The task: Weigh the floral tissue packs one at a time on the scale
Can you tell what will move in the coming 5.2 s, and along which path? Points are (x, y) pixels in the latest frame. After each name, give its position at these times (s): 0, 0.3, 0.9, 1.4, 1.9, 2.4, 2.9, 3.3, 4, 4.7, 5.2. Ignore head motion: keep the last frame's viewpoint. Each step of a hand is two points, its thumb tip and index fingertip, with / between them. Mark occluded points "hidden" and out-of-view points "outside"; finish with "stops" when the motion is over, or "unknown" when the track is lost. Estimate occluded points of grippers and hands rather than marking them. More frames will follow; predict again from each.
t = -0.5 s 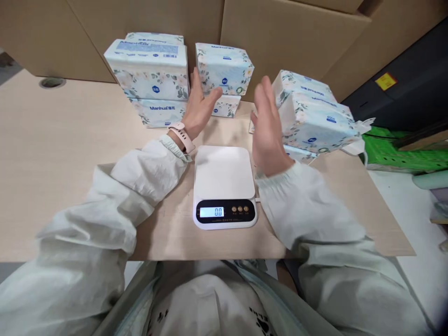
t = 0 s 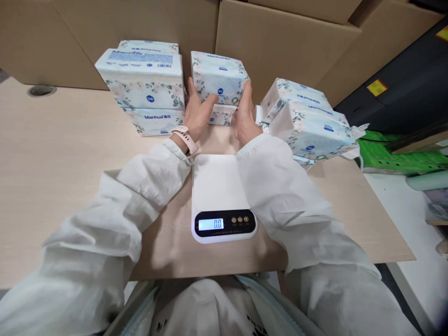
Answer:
floral tissue pack: (219, 77) (222, 98) (232, 161) (232, 168) (232, 168) (232, 168) (232, 168) (232, 168) (232, 168) (123, 144) (114, 158)

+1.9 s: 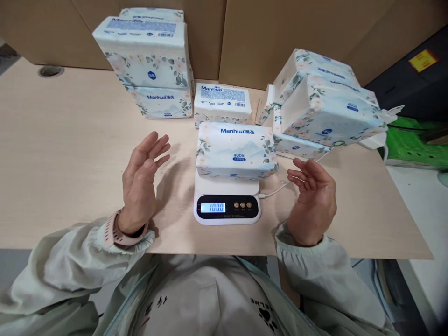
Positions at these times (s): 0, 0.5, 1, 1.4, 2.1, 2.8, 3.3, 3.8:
floral tissue pack: (236, 150) (236, 150) (236, 150) (236, 150) (236, 150) (121, 120) (94, 134) (94, 134)
left hand: (155, 158)/(158, 136) (149, 153)/(162, 140) (158, 155)/(170, 147) (159, 155)/(172, 148) (159, 155)/(172, 149) (84, 138)/(99, 139) (96, 130)/(76, 98) (169, 102)/(203, 105)
right hand: (325, 181)/(306, 164) (325, 182)/(306, 165) (324, 184)/(294, 170) (320, 183)/(289, 173) (316, 182)/(288, 170) unknown

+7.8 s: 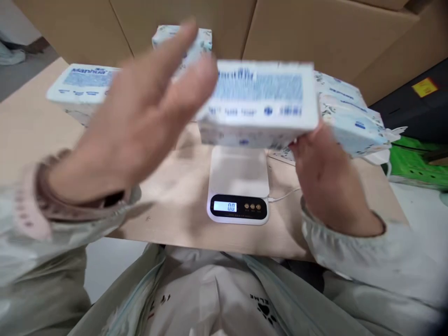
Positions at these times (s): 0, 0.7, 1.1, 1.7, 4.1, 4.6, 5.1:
floral tissue pack: (255, 103) (133, 159) stops
floral tissue pack: (190, 101) (190, 101) (190, 101) (190, 101) (231, 77) (261, 163) (259, 156)
left hand: (203, 97)/(202, 60) (181, 160)/(194, 135) (180, 159)/(196, 135) (181, 158)/(197, 138) (221, 22)/(202, 41) (245, 188)/(237, 137) (188, 164)/(203, 138)
right hand: (315, 141)/(290, 99) (324, 174)/(303, 153) (326, 174)/(301, 156) (323, 174)/(298, 157) unknown

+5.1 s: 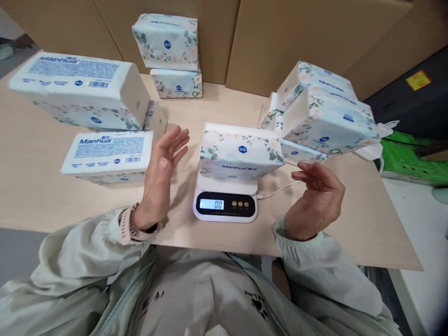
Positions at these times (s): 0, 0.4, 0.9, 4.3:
floral tissue pack: (167, 42) (167, 42) (167, 42) (253, 139)
left hand: (163, 161)/(183, 134) (162, 159)/(187, 134) (169, 164)/(189, 135) (201, 161)/(201, 156)
right hand: (321, 189)/(314, 166) (332, 188)/(311, 167) (313, 185)/(297, 163) (273, 180)/(274, 142)

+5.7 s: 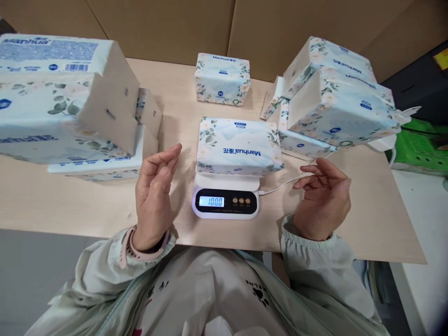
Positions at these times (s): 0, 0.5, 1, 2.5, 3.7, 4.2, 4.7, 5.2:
floral tissue pack: (239, 146) (239, 146) (239, 146) (234, 156) (124, 115) (125, 102) stops
floral tissue pack: (223, 79) (223, 79) (223, 79) (223, 79) (223, 79) (219, 80) (231, 99) (237, 144)
left hand: (170, 161)/(174, 154) (171, 163)/(176, 156) (170, 162)/(177, 157) (204, 187)/(189, 134) (112, 115)/(88, 98) (183, 50)/(188, 48) (158, 94)/(203, 100) (164, 161)/(177, 124)
right hand: (347, 174)/(318, 163) (344, 174)/(312, 164) (347, 174)/(312, 164) (255, 192)/(281, 136) (139, 121)/(147, 124) (242, 52)/(245, 52) (272, 135)/(267, 108) (292, 173)/(294, 139)

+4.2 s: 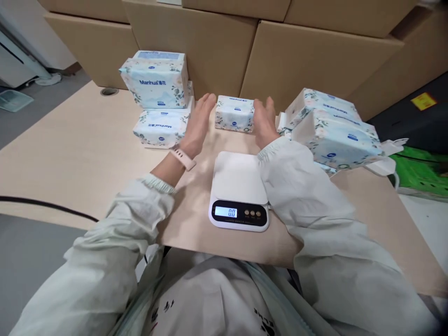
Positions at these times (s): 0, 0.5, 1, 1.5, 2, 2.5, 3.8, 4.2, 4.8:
floral tissue pack: (337, 140) (337, 140) (337, 140) (337, 140) (337, 140) (337, 140) (337, 140) (337, 140) (266, 147)
floral tissue pack: (234, 114) (248, 130) (250, 162) (250, 162) (250, 162) (250, 162) (138, 107) stops
left hand: (212, 97)/(215, 94) (207, 129)/(229, 132) (199, 172)/(206, 146) (192, 171)/(212, 146) (199, 170)/(215, 148) (199, 170)/(215, 149) (94, 107)/(102, 88) unknown
right hand: (253, 96)/(255, 95) (279, 157)/(274, 137) (297, 188)/(297, 161) (311, 196)/(314, 166) (317, 196)/(309, 172) (316, 194)/(300, 174) (169, 125)/(166, 111) outside/(419, 170) (300, 191)/(311, 156)

